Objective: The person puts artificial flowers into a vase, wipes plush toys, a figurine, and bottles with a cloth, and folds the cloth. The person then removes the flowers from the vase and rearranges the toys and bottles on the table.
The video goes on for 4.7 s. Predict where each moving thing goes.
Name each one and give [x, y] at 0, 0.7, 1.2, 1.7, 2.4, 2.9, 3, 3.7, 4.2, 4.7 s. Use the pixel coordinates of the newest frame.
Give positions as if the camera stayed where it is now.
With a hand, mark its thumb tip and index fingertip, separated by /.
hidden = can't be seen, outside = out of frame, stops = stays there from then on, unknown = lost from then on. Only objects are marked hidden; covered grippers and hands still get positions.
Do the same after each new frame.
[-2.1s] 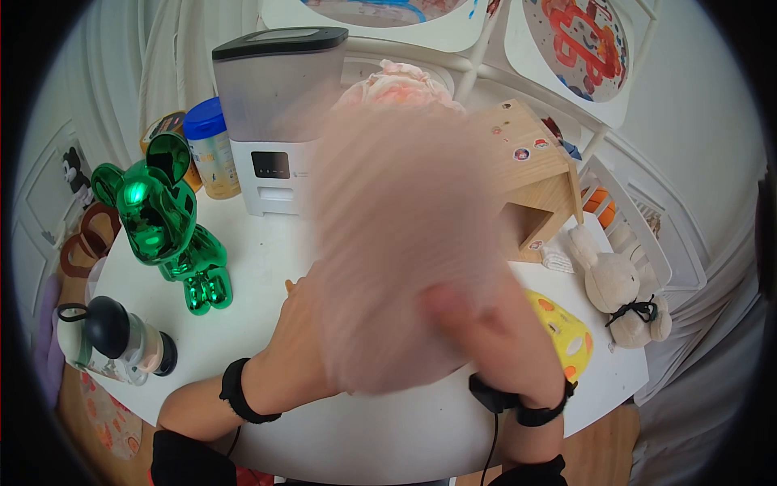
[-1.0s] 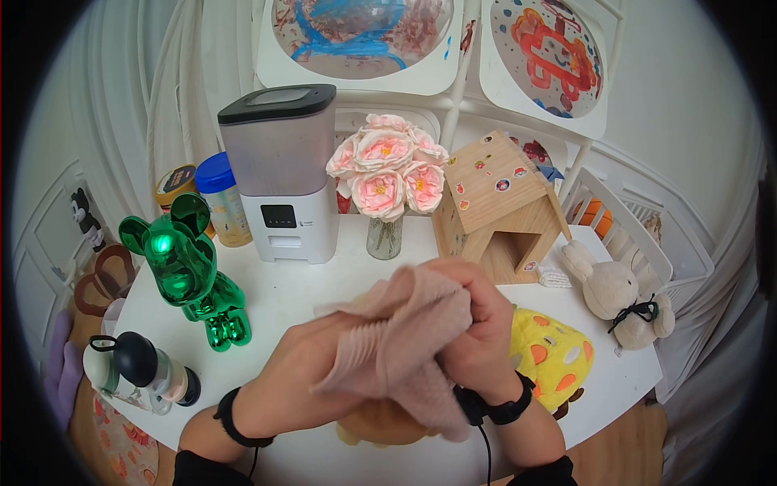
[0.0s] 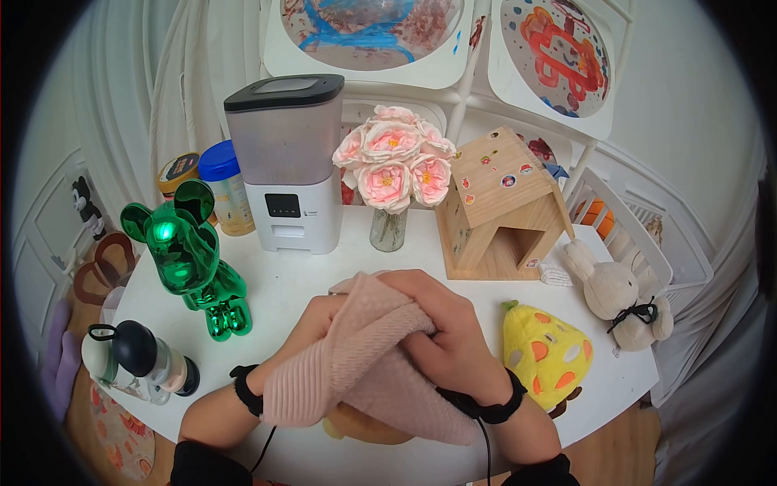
pink textured cloth: [370, 355] [430, 287] [356, 318] [395, 328] [430, 290] [335, 337] [337, 337] [427, 323] [388, 342] [486, 293]
yellow plush dog with brown croissant: [367, 419] [369, 380] [353, 416] [360, 396] [363, 381] [346, 423] [347, 422] [382, 393] [357, 438] [380, 356]
left hand: [387, 330]/[395, 311] [387, 329]/[396, 296] [362, 319]/[365, 280] [372, 314]/[379, 276] [394, 341]/[389, 322] [372, 341]/[377, 301] [368, 345]/[365, 295] [395, 327]/[399, 301] [363, 336]/[355, 289] [375, 337]/[354, 336]
right hand: [395, 333]/[380, 286] [461, 261]/[449, 238] [379, 323]/[403, 251] [406, 303]/[399, 291] [457, 263]/[418, 271] [369, 356]/[359, 275] [373, 350]/[359, 278] [442, 278]/[422, 264] [399, 331]/[402, 291] [524, 250]/[478, 266]

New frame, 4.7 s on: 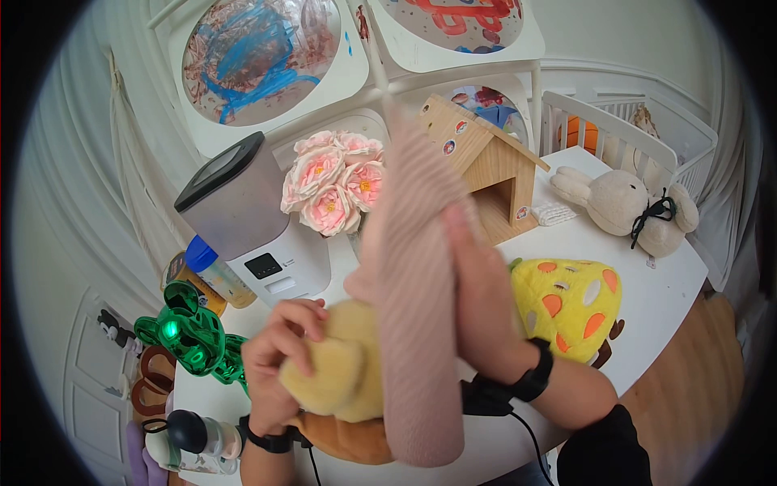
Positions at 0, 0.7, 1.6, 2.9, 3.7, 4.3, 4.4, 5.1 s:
pink textured cloth: [415, 286] [377, 306] [348, 326] [361, 316] [400, 292] [423, 245] [383, 244] [370, 271]
yellow plush dog with brown croissant: [342, 377] [331, 385] [361, 392] hidden [274, 336] [366, 393] [369, 394] [367, 367]
left hand: [331, 361]/[313, 366] [223, 332]/[239, 336] [371, 379]/[355, 334] [360, 387]/[338, 326] [356, 356]/[339, 303] [318, 335]/[346, 332] [333, 344]/[358, 342] [321, 326]/[341, 317]
right hand: [434, 225]/[402, 260] [368, 277]/[344, 285] [368, 325]/[359, 308] [374, 283]/[387, 290] [463, 200]/[418, 203] [487, 244]/[444, 212] [391, 295]/[390, 248] [421, 232]/[426, 230]

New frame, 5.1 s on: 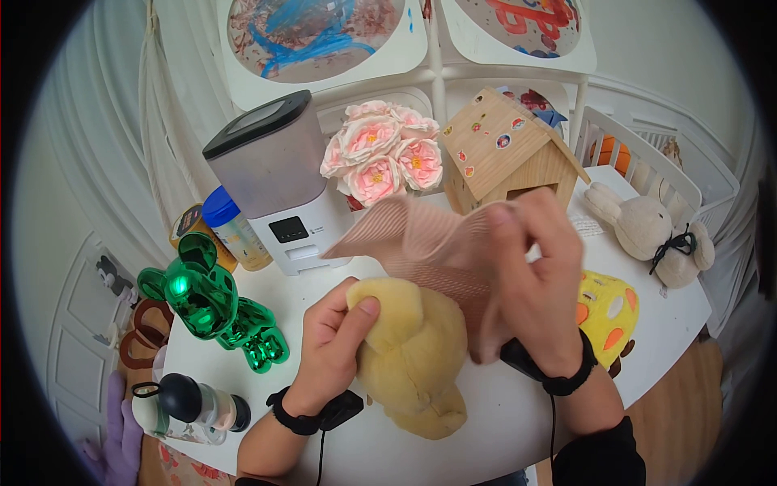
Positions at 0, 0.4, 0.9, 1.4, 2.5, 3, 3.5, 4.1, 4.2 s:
pink textured cloth: [437, 249] [332, 342] [402, 343] [372, 327] [456, 260] [483, 240] [429, 268] [479, 239] [495, 243]
yellow plush dog with brown croissant: [410, 352] [414, 424] [369, 417] [378, 410] [384, 344] [397, 324] [355, 316] [399, 319] [405, 313]
left hand: [368, 302]/[387, 295] [390, 336]/[387, 300] [392, 346]/[401, 315] [366, 303]/[370, 289] [342, 291]/[342, 270] [382, 304]/[375, 261] [348, 338]/[345, 267] [393, 312]/[355, 250] [412, 326]/[367, 252]
right hand: [501, 218]/[500, 217] [381, 403]/[349, 353] [397, 335]/[387, 298] [374, 336]/[373, 298] [423, 267]/[423, 251] [503, 209]/[488, 197] [389, 343]/[404, 240] [461, 250]/[446, 241] [483, 229]/[466, 225]

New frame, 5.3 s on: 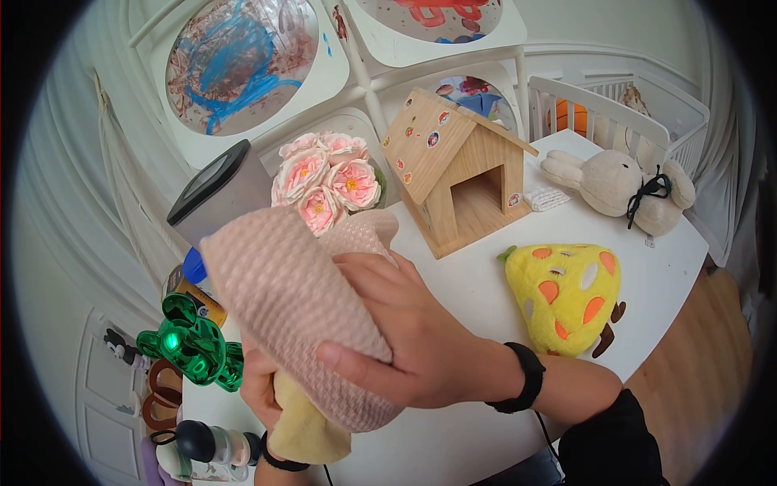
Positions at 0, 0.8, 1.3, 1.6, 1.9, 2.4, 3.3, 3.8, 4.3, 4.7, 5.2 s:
pink textured cloth: [303, 310] [406, 305] [340, 336] [343, 297] [371, 261] [371, 273] [275, 327] [391, 325] [412, 323] [339, 262] [288, 309]
yellow plush dog with brown croissant: [306, 419] [324, 273] [285, 284] [258, 268] [282, 333] [307, 354] [349, 429] [307, 345] [312, 358] [265, 343] [302, 405]
left hand: [337, 388]/[299, 351] [321, 340]/[271, 282] [249, 315]/[283, 283] [216, 298]/[245, 264] [195, 315]/[234, 260] [218, 310]/[264, 258] [219, 327]/[257, 279] [243, 319]/[281, 276] [265, 317]/[298, 278] [269, 321]/[296, 285] [267, 321]/[286, 285]
right hand: [330, 364]/[318, 291] [416, 211]/[391, 247] [367, 280]/[341, 287] [403, 261]/[373, 259] [353, 327]/[340, 277] [338, 338]/[349, 251] [321, 390]/[300, 280] [357, 274]/[342, 257] [376, 274]/[367, 274] [358, 348]/[316, 300] [331, 364]/[300, 286]

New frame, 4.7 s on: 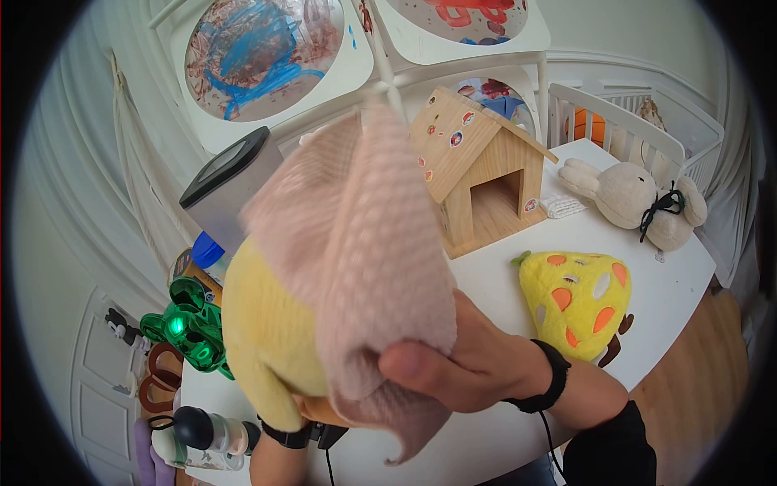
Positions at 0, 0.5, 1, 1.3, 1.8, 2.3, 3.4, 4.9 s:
pink textured cloth: [370, 255] [311, 301] [396, 306] [410, 293] [388, 305] [434, 283] [391, 252] [381, 325]
yellow plush dog with brown croissant: [277, 334] [311, 399] [349, 389] [342, 349] [339, 328] [344, 333] [333, 293] [346, 250]
left hand: [283, 312]/[312, 276] [281, 312]/[302, 276] [304, 313]/[316, 279] unknown
right hand: [388, 345]/[341, 293] [354, 360]/[325, 278] [391, 289]/[360, 291] [397, 255]/[387, 235] [387, 261]/[385, 273] [448, 201]/[408, 225] [389, 265]/[373, 233] [335, 382]/[317, 306]

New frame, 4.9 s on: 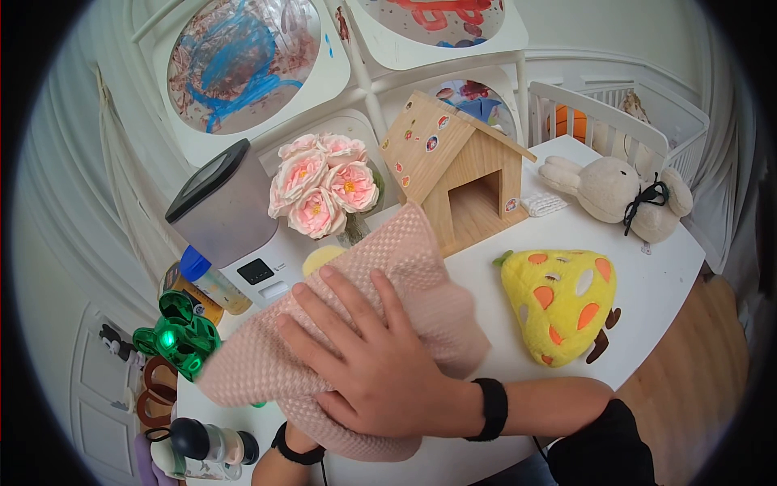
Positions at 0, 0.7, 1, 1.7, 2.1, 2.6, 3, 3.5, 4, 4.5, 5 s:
pink textured cloth: [358, 330] [339, 348] [369, 340] [278, 311] [330, 343] [391, 347] [345, 318] [371, 295] [441, 239] [404, 330] [379, 331]
yellow plush dog with brown croissant: [322, 259] [273, 405] [280, 330] [218, 315] [280, 325] [287, 337] [279, 295] [275, 284] [227, 279] [285, 284] [272, 285]
left hand: [402, 387]/[358, 329] [269, 323]/[282, 287] [294, 337]/[283, 301] [267, 320]/[244, 283] [295, 338]/[273, 303] [245, 357]/[236, 304] [284, 326]/[229, 282] [286, 327]/[277, 276] [224, 318]/[200, 285] [312, 352]/[304, 296] [295, 323]/[274, 293]
right hand: [317, 387]/[295, 314] [345, 334]/[330, 286] [371, 248]/[357, 255] [309, 378]/[304, 255] [320, 347]/[336, 224] [341, 355]/[329, 224] [333, 325]/[342, 220] [362, 325]/[359, 263] [387, 335]/[380, 258] [331, 358]/[328, 271] [317, 359]/[318, 258]

